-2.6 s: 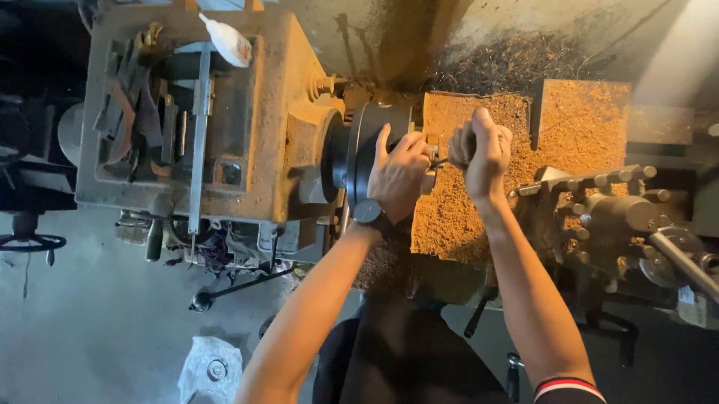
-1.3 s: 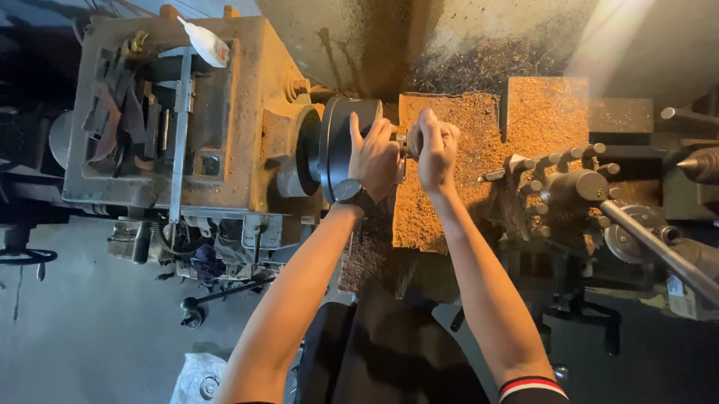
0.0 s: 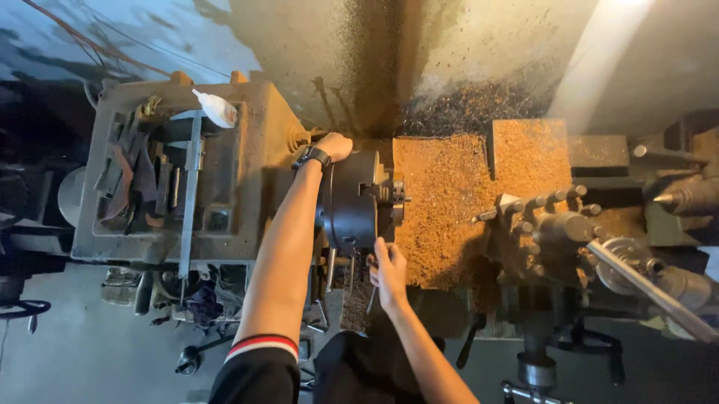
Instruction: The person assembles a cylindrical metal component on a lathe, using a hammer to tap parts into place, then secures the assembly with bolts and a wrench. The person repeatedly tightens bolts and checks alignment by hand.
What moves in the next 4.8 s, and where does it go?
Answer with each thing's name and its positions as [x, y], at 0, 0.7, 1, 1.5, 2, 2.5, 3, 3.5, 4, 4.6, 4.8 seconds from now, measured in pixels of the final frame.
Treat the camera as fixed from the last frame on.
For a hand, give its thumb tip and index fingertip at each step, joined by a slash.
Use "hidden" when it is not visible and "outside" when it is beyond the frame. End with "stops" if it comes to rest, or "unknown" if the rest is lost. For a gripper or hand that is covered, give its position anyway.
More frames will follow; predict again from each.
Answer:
dark-handled screwdriver: [374, 281] [371, 263] [398, 290] [393, 307] [397, 313] [367, 306] [364, 306] [284, 239] [282, 196] [281, 202] [270, 219]
small metal screw: hidden hidden hidden hidden hidden hidden hidden hidden [281, 330] [284, 312] [290, 310]
left hand: [349, 144]/[341, 147] [332, 150]/[328, 148] [335, 204]/[327, 198] [200, 245]/[194, 242] [229, 213]/[230, 212] [211, 211]/[212, 208] [231, 213]/[231, 211] [206, 253]/[202, 245] [280, 330]/[280, 323] [278, 310]/[281, 305] [285, 308]/[289, 302]
right hand: [378, 243]/[375, 254] [383, 239]/[372, 244] [392, 263]/[387, 262] [383, 279]/[378, 279] [385, 287]/[381, 288] [354, 293]/[351, 295] [348, 296]/[347, 298] [266, 236]/[266, 223] [243, 208]/[243, 202] [240, 208]/[240, 194] [258, 230]/[261, 223]

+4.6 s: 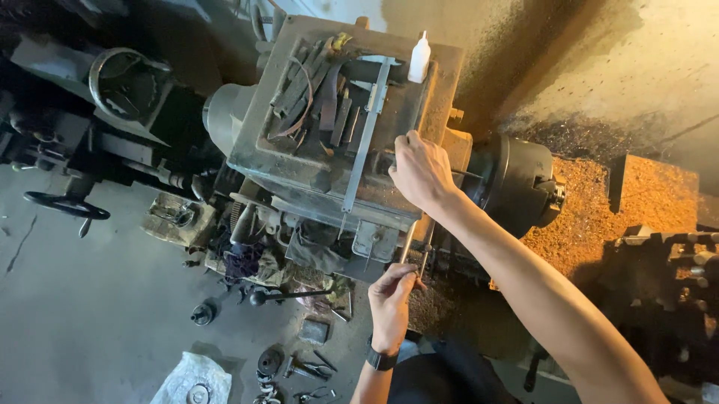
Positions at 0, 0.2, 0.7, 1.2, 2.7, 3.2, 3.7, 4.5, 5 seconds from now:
dark-handled screwdriver: [447, 169] [449, 181] [567, 301] [585, 306] [587, 200] [591, 182] [586, 172] [589, 175] [587, 197]
small metal screw: [418, 278] [418, 279] [515, 288] [546, 288] hidden hidden hidden hidden hidden
left hand: [411, 275]/[417, 271] [414, 275]/[420, 271] [511, 279]/[514, 279] [542, 287]/[544, 288] [540, 200]/[543, 198] [535, 209]/[537, 209] [531, 207]/[535, 201] [534, 207]/[539, 203] [539, 205]/[538, 197]
right hand: [400, 164]/[407, 150] [431, 188]/[436, 182] [537, 290]/[535, 289] [554, 292]/[551, 289] [622, 186]/[609, 214] [618, 152]/[609, 187] [598, 130]/[601, 164] [603, 144]/[602, 177] [607, 181]/[596, 219]

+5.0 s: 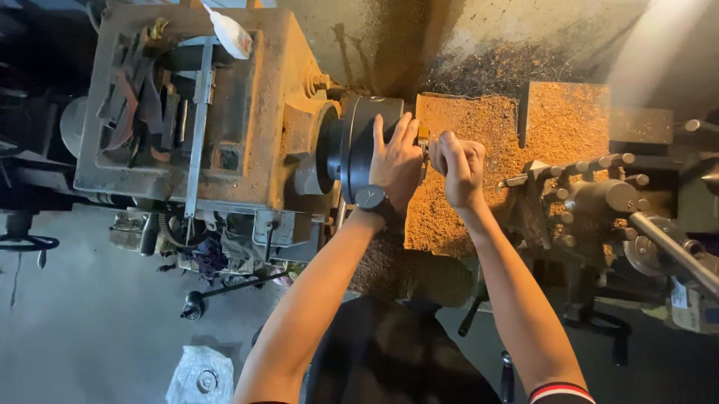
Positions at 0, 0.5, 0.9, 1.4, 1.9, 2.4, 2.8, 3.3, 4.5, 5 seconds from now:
black round lathe chuck: [368, 148] [368, 148] [368, 148] [368, 152] [363, 172] [369, 146] [372, 155] [361, 153] stops
dark-handled screwdriver: [436, 153] [436, 145] [430, 154] [488, 205] [377, 246] [390, 211] [396, 249] [402, 259] [393, 260] [397, 260]
cylindrical metal component: [424, 148] [424, 148] [423, 150] [421, 153] [414, 173] [415, 161] [415, 148] stops
left hand: [415, 164]/[414, 155] [414, 165]/[414, 162] [419, 163]/[417, 156] [406, 141]/[399, 136] [364, 112]/[358, 113] [354, 106]/[350, 106] [352, 156]/[342, 145] [217, 163]/[212, 157] [225, 158]/[226, 152] [229, 151]/[229, 149]
right hand: [448, 132]/[451, 173] [454, 115]/[454, 153] [444, 134]/[443, 171] [485, 186]/[473, 206] [375, 210]/[382, 210] [377, 207]/[382, 204] [390, 222]/[386, 222] [394, 230]/[388, 230] [383, 234]/[377, 233] [387, 233]/[381, 231]

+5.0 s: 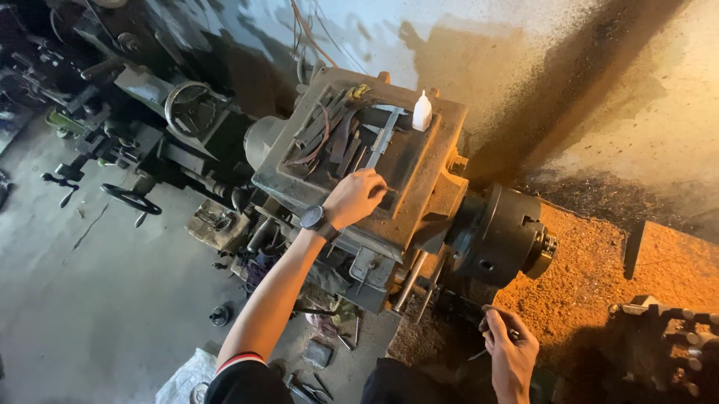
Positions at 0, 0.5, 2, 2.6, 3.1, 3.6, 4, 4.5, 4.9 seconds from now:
dark-handled screwdriver: [497, 342] [428, 233] [433, 205] [485, 263] [545, 336] [573, 362] [568, 362] [562, 348] [600, 316]
small metal screw: hidden [395, 275] [401, 309] [412, 294] [488, 305] [539, 335] [532, 337] [535, 326] hidden
left hand: [382, 193]/[381, 191] [387, 276]/[389, 270] [395, 311]/[400, 309] [404, 294]/[407, 291] [487, 303]/[488, 303] [531, 329]/[534, 329] [529, 330]/[534, 332] [533, 325]/[538, 315] [530, 285]/[530, 278]
right hand: [494, 313]/[485, 308] [414, 223]/[414, 213] [392, 208]/[397, 206] [461, 254]/[460, 252] [528, 322]/[525, 319] [549, 341]/[548, 336] [541, 341]/[538, 335] [537, 328]/[545, 325] [579, 292]/[570, 292]

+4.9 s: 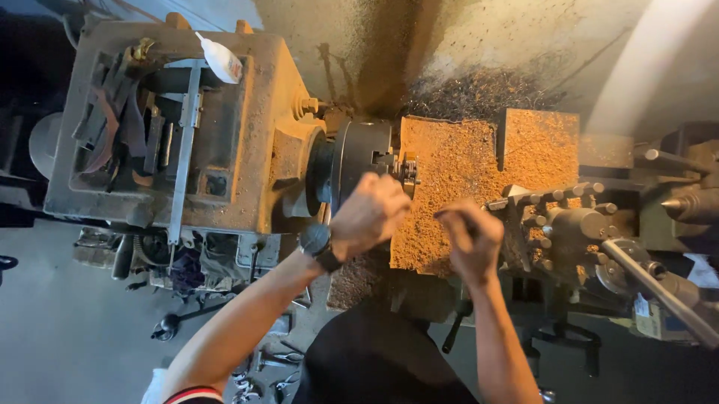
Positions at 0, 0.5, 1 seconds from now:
dark-handled screwdriver: [469, 228] [442, 168] [428, 151]
left hand: [406, 218]/[405, 211] [403, 177]/[404, 171] [399, 181]/[403, 175]
right hand: [447, 211]/[441, 213] [466, 142]/[458, 177] [438, 108]/[442, 144]

